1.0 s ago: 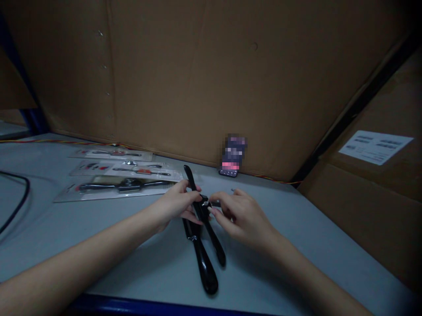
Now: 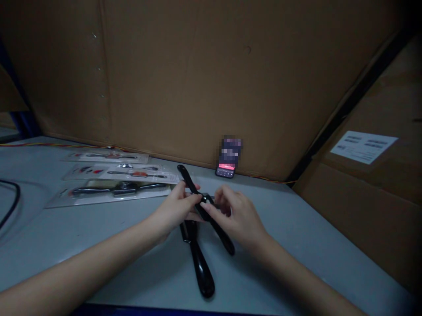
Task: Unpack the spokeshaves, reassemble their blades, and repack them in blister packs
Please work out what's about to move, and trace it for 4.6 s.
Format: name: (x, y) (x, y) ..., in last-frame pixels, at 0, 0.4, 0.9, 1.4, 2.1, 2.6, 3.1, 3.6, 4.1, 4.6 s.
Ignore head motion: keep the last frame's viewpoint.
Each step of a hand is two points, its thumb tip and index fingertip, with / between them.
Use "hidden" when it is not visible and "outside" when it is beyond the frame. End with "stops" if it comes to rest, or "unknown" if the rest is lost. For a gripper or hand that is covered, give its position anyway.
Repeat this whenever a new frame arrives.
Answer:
black spokeshave: (203, 205) (206, 197) (209, 196) (207, 197) (206, 195) (222, 177) (226, 176) (221, 187) (217, 201) (216, 185)
clear plastic blister shell: (129, 172) (129, 172) (129, 172) (129, 172) (129, 172) (149, 176) (148, 166) (180, 155) (218, 212) (219, 189)
left hand: (204, 196)/(201, 188) (205, 190)/(201, 185) (207, 191)/(201, 183) (208, 194)/(198, 180) (207, 192)/(198, 178) (166, 181)/(169, 163) (162, 165)/(158, 168) (181, 152)/(176, 162) (206, 205)/(204, 207) (203, 193)/(203, 192)
right hand: (205, 206)/(214, 205) (206, 209)/(208, 188) (209, 208)/(211, 184) (205, 210)/(209, 184) (213, 203)/(202, 203) (228, 187)/(218, 192) (230, 184)/(225, 190) (233, 200)/(232, 204) (230, 204)/(234, 203) (235, 188)/(234, 178)

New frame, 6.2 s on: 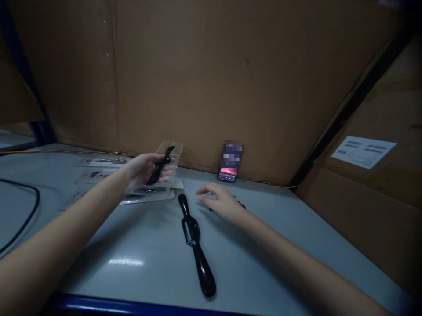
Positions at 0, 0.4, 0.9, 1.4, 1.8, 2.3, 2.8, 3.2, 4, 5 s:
black spokeshave: (163, 162) (162, 162) (153, 156) (156, 159) (150, 157) (145, 153) (156, 159) (155, 164) (156, 165) (159, 169)
clear plastic blister shell: (163, 166) (161, 165) (157, 159) (158, 158) (152, 156) (147, 152) (157, 159) (156, 160) (157, 162) (161, 166)
yellow backing card: (122, 178) (128, 176) (213, 164) (229, 167) (228, 192) (224, 209) (246, 180) (266, 184) (262, 183) (260, 198)
left hand: (167, 159)/(173, 162) (166, 162)/(171, 161) (159, 157)/(164, 153) (164, 161)/(165, 156) (159, 158)/(160, 152) (155, 153)/(155, 148) (165, 161)/(164, 154) (167, 166)/(166, 159) (167, 166)/(167, 159) (168, 167)/(170, 161)
right hand: (200, 197)/(196, 195) (183, 181)/(175, 182) (234, 174)/(231, 176) (230, 189)/(225, 177) (240, 192)/(227, 191) (241, 203)/(229, 200) (230, 183)/(230, 180) (234, 182)/(236, 183) (236, 182)/(237, 182) (229, 188)/(224, 198)

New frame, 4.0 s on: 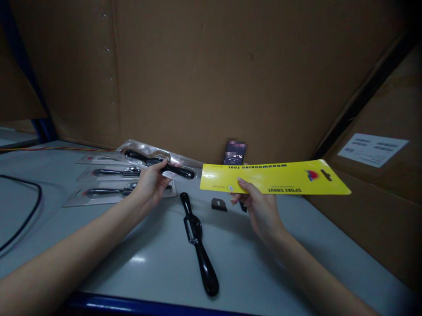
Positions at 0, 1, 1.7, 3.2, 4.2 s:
clear plastic blister shell: (158, 159) (162, 163) (150, 154) hidden hidden
yellow backing card: (272, 178) (274, 195) (224, 171) (211, 169) (208, 173)
left hand: (168, 163)/(168, 156) (169, 164)/(171, 158) (170, 160)/(172, 156) (176, 163)/(176, 156) (181, 169)/(183, 162)
right hand: (239, 180)/(241, 180) (232, 186)/(227, 196) unknown

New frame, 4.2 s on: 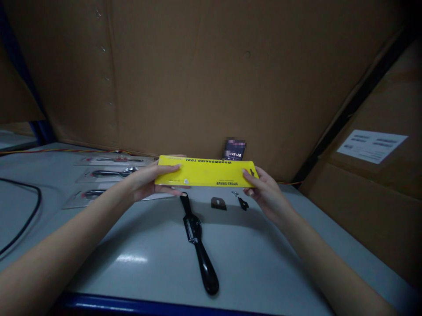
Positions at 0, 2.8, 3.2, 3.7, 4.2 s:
yellow backing card: (206, 173) (131, 177) stops
clear plastic blister shell: (116, 159) (151, 129) (177, 143) (174, 149) (157, 171)
yellow backing card: (113, 161) (153, 136) (177, 153) (214, 172) hidden
left hand: (180, 170)/(182, 162) (151, 133)/(149, 125) (193, 145)/(194, 140) (183, 150)/(174, 151) (175, 154)/(171, 157)
right hand: (243, 173)/(242, 170) (242, 170)/(234, 170) (231, 178)/(232, 170) (244, 170)/(243, 170) unknown

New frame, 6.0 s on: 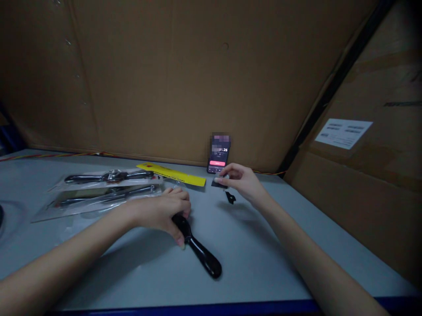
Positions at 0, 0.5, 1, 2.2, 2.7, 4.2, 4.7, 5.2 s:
black spokeshave: (182, 226) (194, 198) (193, 221) (185, 208) (191, 217) stops
flat steel blade: (220, 183) (221, 174) (200, 205) (185, 198) (192, 209) hidden hidden hidden
small black cap iron: (231, 197) (231, 197) hidden (229, 195) (203, 196) (190, 209) stops
small silver screw: (223, 188) (223, 188) (223, 188) (223, 188) hidden (224, 184) (193, 205) (190, 206)
left hand: (184, 248)/(186, 222) (209, 199)/(201, 199) (200, 190)/(206, 221) (193, 200)/(193, 206) (197, 206)/(200, 215) (193, 218)/(199, 216) (194, 220)/(199, 216) (198, 218)/(201, 218)
right hand: (215, 180)/(222, 177) (220, 174)/(224, 167) (201, 201)/(203, 201) (227, 203)/(232, 197) (207, 197)/(206, 192) (222, 179)/(222, 183) (199, 203)/(198, 199) (193, 205)/(191, 210)

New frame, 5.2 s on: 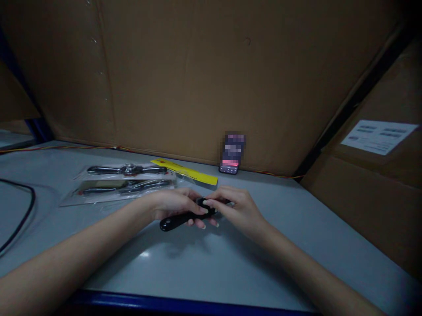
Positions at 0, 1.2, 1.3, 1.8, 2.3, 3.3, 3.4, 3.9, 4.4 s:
left hand: (212, 214)/(215, 215) (212, 216)/(219, 212) (211, 215)/(218, 210) (217, 221)/(220, 213) (213, 214)/(217, 209) (211, 215)/(216, 212) (213, 218)/(217, 213) (210, 213)/(215, 209) (213, 218)/(216, 212)
right hand: (208, 201)/(205, 207) (207, 205)/(208, 204) (208, 206)/(207, 202) (209, 204)/(208, 203) (211, 206)/(206, 200) (210, 203)/(215, 208) (210, 202)/(217, 211) (213, 206)/(205, 195) (210, 203)/(217, 214)

